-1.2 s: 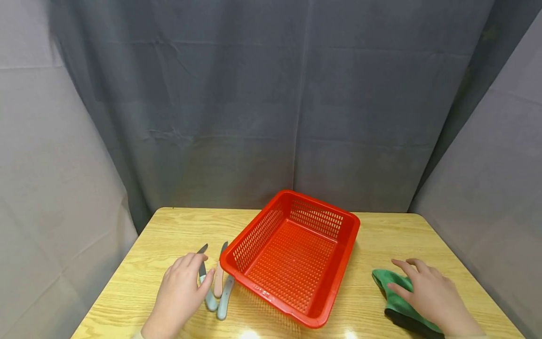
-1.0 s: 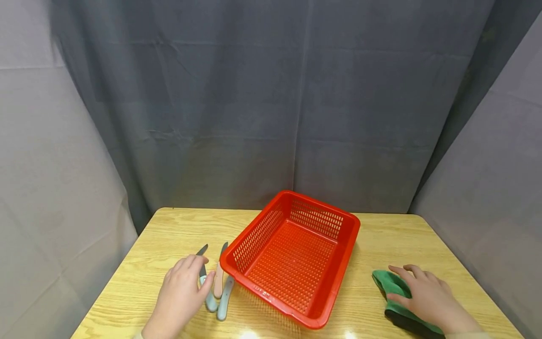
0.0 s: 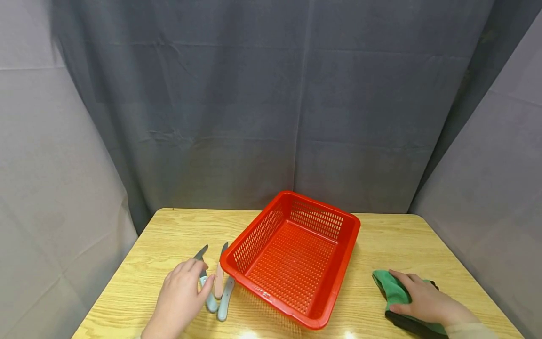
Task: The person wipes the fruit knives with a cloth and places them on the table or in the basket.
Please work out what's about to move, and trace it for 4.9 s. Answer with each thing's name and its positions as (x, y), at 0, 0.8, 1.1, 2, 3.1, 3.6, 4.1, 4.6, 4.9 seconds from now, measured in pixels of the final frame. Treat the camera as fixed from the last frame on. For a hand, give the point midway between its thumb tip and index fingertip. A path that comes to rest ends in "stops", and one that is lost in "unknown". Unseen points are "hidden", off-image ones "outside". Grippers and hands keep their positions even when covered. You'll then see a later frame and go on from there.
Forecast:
green cloth with black edge: (405, 303) (404, 303) (404, 305) (405, 300) (398, 284) stops
left hand: (221, 271) (222, 274) (223, 274) (222, 276) (225, 281) (219, 282) (219, 285) stops
right hand: (392, 284) (395, 289) (395, 290) (395, 279) (396, 257) (396, 262) stops

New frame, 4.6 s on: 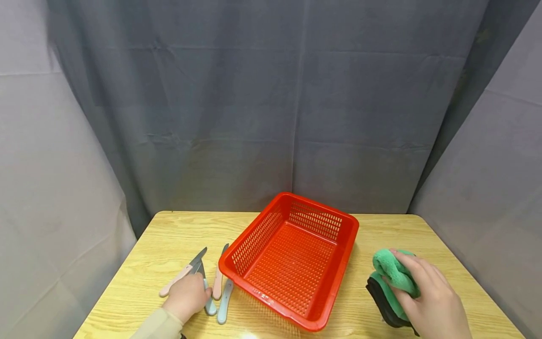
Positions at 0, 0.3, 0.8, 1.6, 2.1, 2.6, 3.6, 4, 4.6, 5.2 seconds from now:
green cloth with black edge: (394, 287) (395, 287) (392, 288) (389, 289) (388, 285) (387, 288) (374, 284) (367, 279) (338, 271) (323, 271)
fruit knife with light blue handle: (206, 286) (206, 286) (202, 285) (195, 273) (196, 271) (198, 269) (237, 272) (251, 267) (267, 265) (275, 262)
left hand: (218, 288) (218, 289) (213, 289) (205, 277) (205, 279) (209, 277) (245, 279) (256, 276) (268, 273) (274, 270)
right hand: (394, 264) (395, 265) (394, 265) (398, 266) (395, 262) (393, 264) (385, 263) (377, 262) (338, 269) (321, 271)

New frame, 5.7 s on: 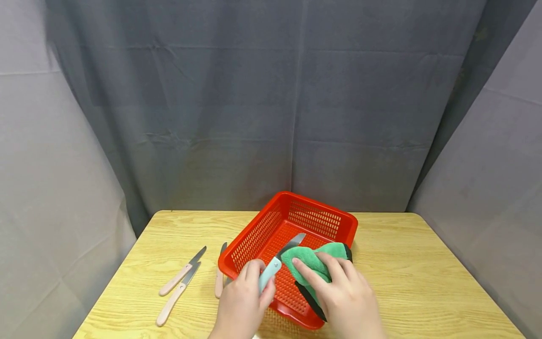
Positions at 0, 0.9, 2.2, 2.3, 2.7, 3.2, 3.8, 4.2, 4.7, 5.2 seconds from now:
green cloth with black edge: (316, 272) (313, 271) (311, 273) (308, 275) (310, 274) (325, 264) (318, 269) (309, 275) (319, 268) (333, 262)
right hand: (310, 271) (307, 267) (305, 268) (302, 271) (304, 268) (319, 254) (313, 260) (302, 270) (315, 257) (330, 249)

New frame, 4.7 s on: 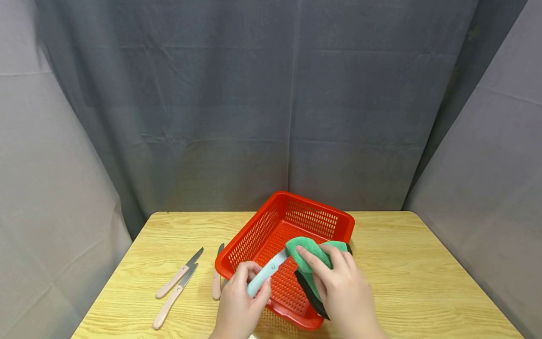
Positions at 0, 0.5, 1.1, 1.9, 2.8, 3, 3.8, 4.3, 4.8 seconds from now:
green cloth with black edge: (317, 268) (331, 262) (311, 271) (309, 272) (328, 261) (327, 261) (317, 267) (306, 274) (310, 272)
right hand: (313, 257) (327, 248) (307, 263) (304, 264) (325, 250) (326, 250) (315, 258) (299, 270) (305, 266)

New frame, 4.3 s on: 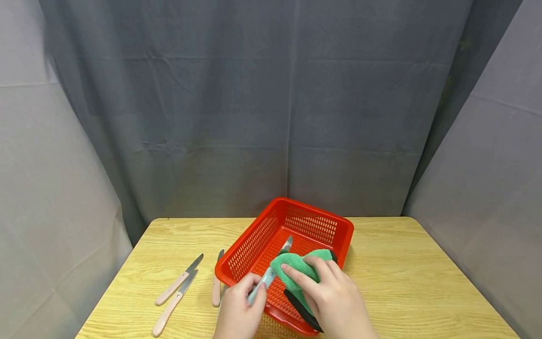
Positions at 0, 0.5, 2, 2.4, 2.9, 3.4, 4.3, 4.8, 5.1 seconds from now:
green cloth with black edge: (305, 279) (309, 277) (308, 277) (310, 276) (319, 271) (320, 268) (307, 278) (312, 275) (317, 272)
right hand: (298, 275) (304, 271) (304, 272) (306, 269) (315, 260) (317, 255) (301, 273) (308, 267) (313, 261)

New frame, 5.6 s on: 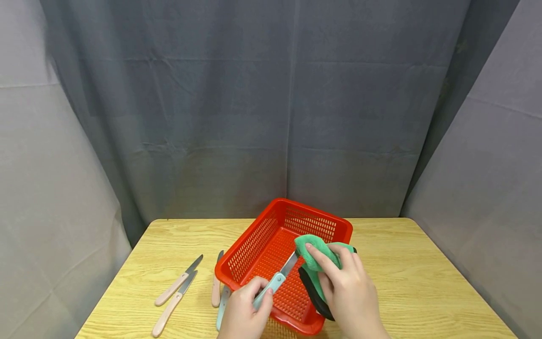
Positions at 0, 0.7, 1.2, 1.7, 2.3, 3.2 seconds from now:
fruit knife with light blue handle: (279, 277) (271, 269) (275, 265) (276, 266) (281, 269) (283, 282)
left hand: (281, 288) (273, 275) (274, 269) (275, 268) (281, 270) (273, 264)

